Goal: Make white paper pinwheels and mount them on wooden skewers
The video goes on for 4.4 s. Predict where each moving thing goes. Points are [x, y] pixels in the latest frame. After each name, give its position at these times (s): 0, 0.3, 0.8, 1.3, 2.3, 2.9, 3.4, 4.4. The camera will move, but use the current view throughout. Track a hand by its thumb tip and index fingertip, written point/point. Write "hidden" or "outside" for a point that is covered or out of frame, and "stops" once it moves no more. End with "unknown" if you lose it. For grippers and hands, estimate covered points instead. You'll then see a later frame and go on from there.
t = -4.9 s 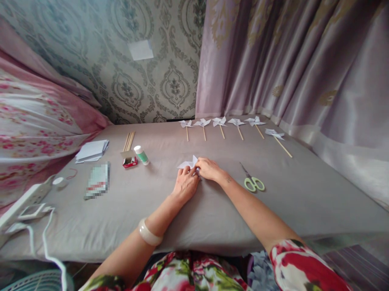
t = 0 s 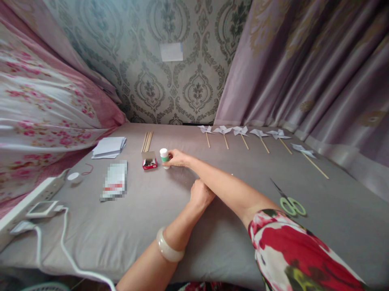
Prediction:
green and white glue stick: [165, 158] [191, 148] [230, 174] [231, 175] [227, 172] [227, 172] [227, 171] [247, 163]
right hand: [164, 167]/[163, 162] [184, 151]/[185, 151] [229, 178]/[226, 173] [230, 178]/[228, 174] [225, 174]/[221, 167] [225, 174]/[220, 168] [226, 174]/[221, 168] [242, 166]/[244, 158]

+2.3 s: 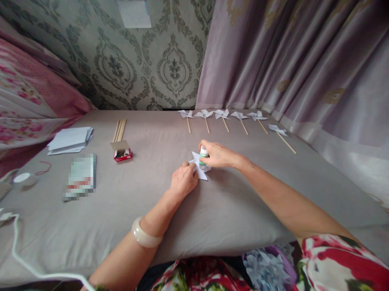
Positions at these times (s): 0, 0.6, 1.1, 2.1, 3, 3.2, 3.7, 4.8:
green and white glue stick: [204, 156] [203, 157] [203, 156] [224, 146] [175, 145] stops
left hand: [196, 172]/[196, 172] [196, 172]/[196, 172] [195, 172]/[196, 171] [189, 168]/[192, 164] [195, 174]/[199, 173] [196, 173]/[199, 172] [201, 171]/[200, 172] [200, 172]/[202, 171]
right hand: [203, 159]/[199, 152] [203, 159]/[198, 153] [203, 159]/[198, 153] [220, 150]/[223, 142] [176, 154]/[175, 149] [178, 155]/[177, 147] [205, 169]/[205, 171] [205, 169]/[207, 172]

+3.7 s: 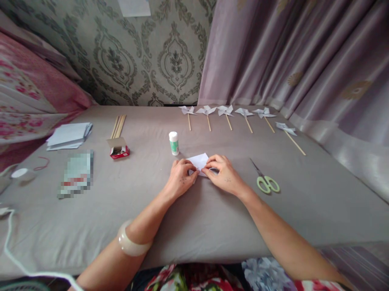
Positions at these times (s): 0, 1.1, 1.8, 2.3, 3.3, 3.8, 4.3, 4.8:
right hand: [203, 170]/[203, 172] [204, 169]/[205, 173] [204, 170]/[205, 173] [205, 170]/[205, 173] [204, 172]/[200, 175] [205, 167]/[200, 170] [226, 166]/[214, 160] [212, 170]/[210, 170]

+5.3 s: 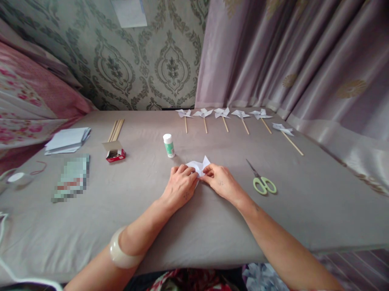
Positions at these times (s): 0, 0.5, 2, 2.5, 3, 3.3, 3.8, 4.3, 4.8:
right hand: [201, 178]/[200, 174] [204, 175]/[205, 166] [202, 177]/[205, 165] [201, 177]/[201, 172] [206, 176]/[201, 178] [206, 175]/[203, 179] [206, 173]/[202, 177] [219, 162]/[213, 161] [213, 169]/[215, 169]

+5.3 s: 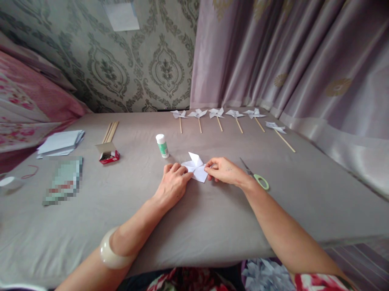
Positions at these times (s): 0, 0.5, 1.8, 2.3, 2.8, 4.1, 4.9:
left hand: [189, 177]/[193, 178] [199, 185]/[197, 187] [188, 181]/[191, 184] [189, 180]/[191, 184] [190, 180]/[191, 183] [189, 181]/[193, 180] [184, 178]/[192, 179]
right hand: [205, 171]/[205, 172] [205, 179]/[201, 172] [196, 176]/[196, 179] [196, 173]/[196, 176] [196, 172]/[196, 173] [198, 171]/[197, 173] [198, 175]/[191, 175]

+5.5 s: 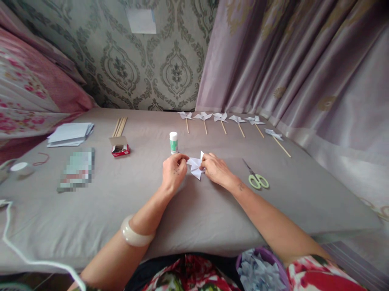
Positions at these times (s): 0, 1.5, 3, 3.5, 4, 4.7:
left hand: [182, 161]/[189, 160] [179, 161]/[186, 158] [115, 151]/[122, 150] [120, 154]/[124, 156] [121, 152]/[124, 153] [122, 153]/[125, 152]
right hand: [205, 167]/[200, 171] [211, 165]/[199, 166] [164, 189]/[171, 195] stops

